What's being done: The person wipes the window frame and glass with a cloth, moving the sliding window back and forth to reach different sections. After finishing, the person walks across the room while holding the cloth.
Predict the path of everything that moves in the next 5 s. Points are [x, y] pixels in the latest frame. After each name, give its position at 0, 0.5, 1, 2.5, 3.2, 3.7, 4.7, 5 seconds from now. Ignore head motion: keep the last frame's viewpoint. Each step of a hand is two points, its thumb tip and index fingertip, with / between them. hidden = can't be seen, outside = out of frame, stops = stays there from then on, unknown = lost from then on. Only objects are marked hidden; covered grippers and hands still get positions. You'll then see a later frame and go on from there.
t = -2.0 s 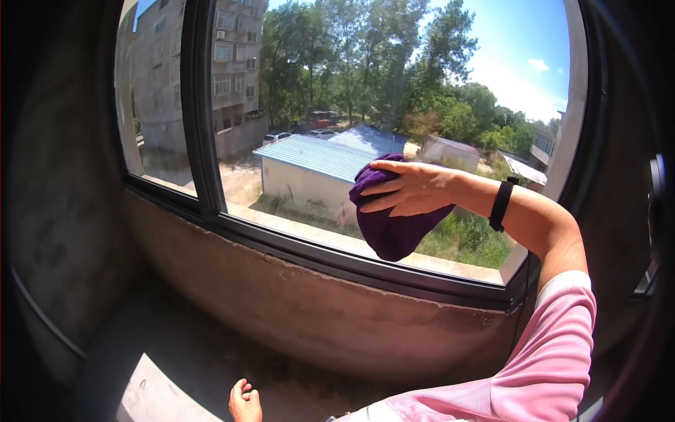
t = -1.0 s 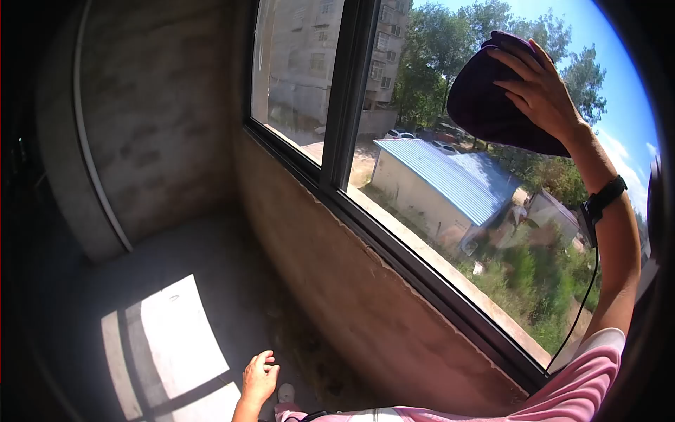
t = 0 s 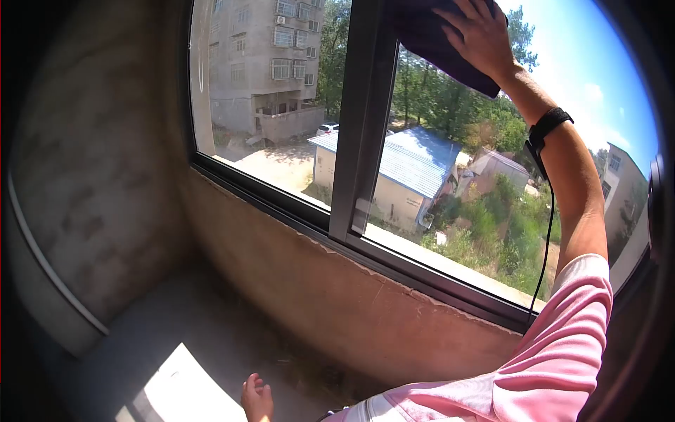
purple cloth: [448, 40] [394, 199] [565, 74] [455, 138] outside [245, 152] [232, 103] [267, 16]
left hand: [268, 388]/[256, 375] [269, 393]/[259, 381] [285, 388]/[275, 376] [303, 324]/[298, 312] [201, 325]/[196, 315] [189, 335]/[185, 328] [180, 249]/[178, 240] [184, 235]/[184, 227]
right hand: [445, 33]/[440, 19] [402, 196]/[396, 189] [554, 18]/[559, 4] [472, 138]/[470, 135] outside [248, 154]/[245, 155] [236, 108]/[234, 106] [250, 1]/outside

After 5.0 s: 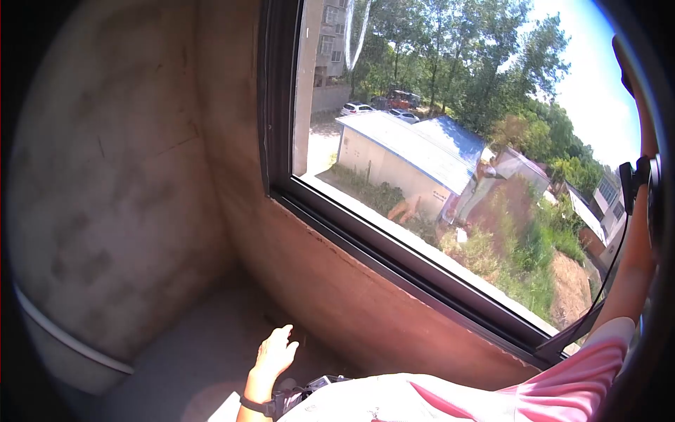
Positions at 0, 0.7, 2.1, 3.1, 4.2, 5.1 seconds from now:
left hand: [295, 345]/[288, 327] [227, 338]/[223, 322] [398, 409]/[416, 403] unknown

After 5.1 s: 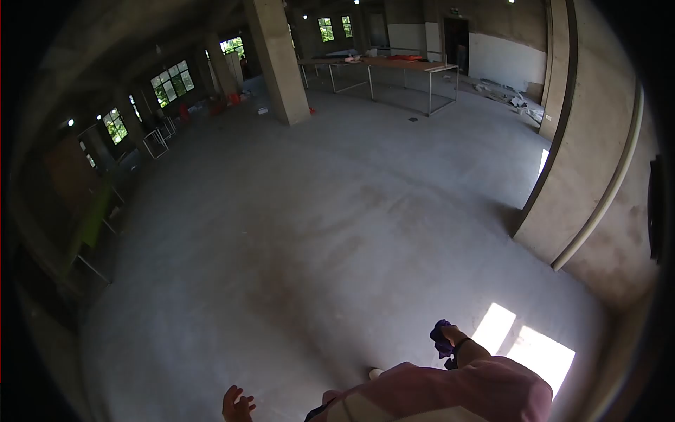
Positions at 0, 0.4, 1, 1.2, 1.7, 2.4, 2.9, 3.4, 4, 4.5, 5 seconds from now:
purple cloth: [442, 340] [332, 267] [288, 234] [278, 226] [219, 190] [214, 183] [189, 173] [181, 165] [174, 158] [161, 154] [151, 152]
left hand: [243, 398]/[234, 387] [161, 352]/[157, 348] [143, 240]/[142, 239] [133, 228]/[132, 228] [122, 220]/[121, 222] [122, 186]/[121, 188] [120, 183]/[119, 185] [129, 165]/[128, 166] [126, 163]/[125, 164] [127, 158]/[126, 159] [121, 161]/[121, 161]
right hand: [436, 331]/[437, 333] [334, 265]/[335, 268] [305, 252]/[309, 255] [272, 225]/[276, 228] [219, 186]/[218, 189] [211, 180]/[213, 184] [189, 169]/[190, 173] [188, 170]/[191, 172] [172, 156]/[175, 157] [168, 158]/[171, 159] [151, 151]/[152, 152]

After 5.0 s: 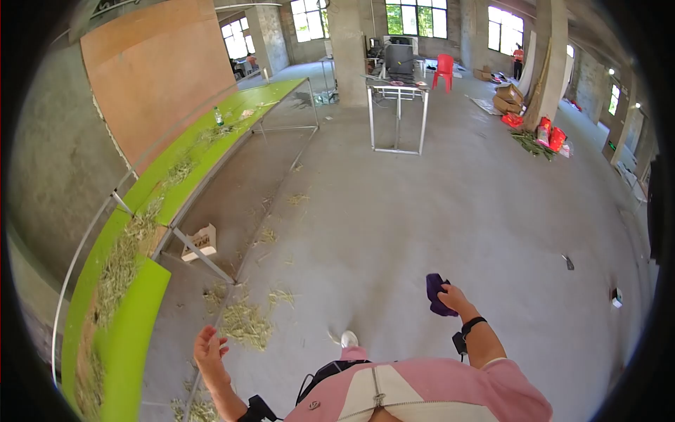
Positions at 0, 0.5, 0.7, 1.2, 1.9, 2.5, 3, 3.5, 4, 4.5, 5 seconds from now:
purple cloth: [439, 295] [403, 204] [391, 178] [369, 134] [364, 94] [332, 74] [346, 71] [334, 65] [304, 68] [296, 68] [270, 69]
right hand: [441, 298]/[442, 294] [437, 295]/[443, 300] [427, 257]/[433, 263] [370, 132]/[371, 135] [366, 90]/[365, 92] [332, 72]/[331, 74] [346, 69]/[346, 71] [333, 64]/[332, 65] [304, 67]/[303, 68] [296, 67]/[295, 68] [269, 68]/[270, 70]

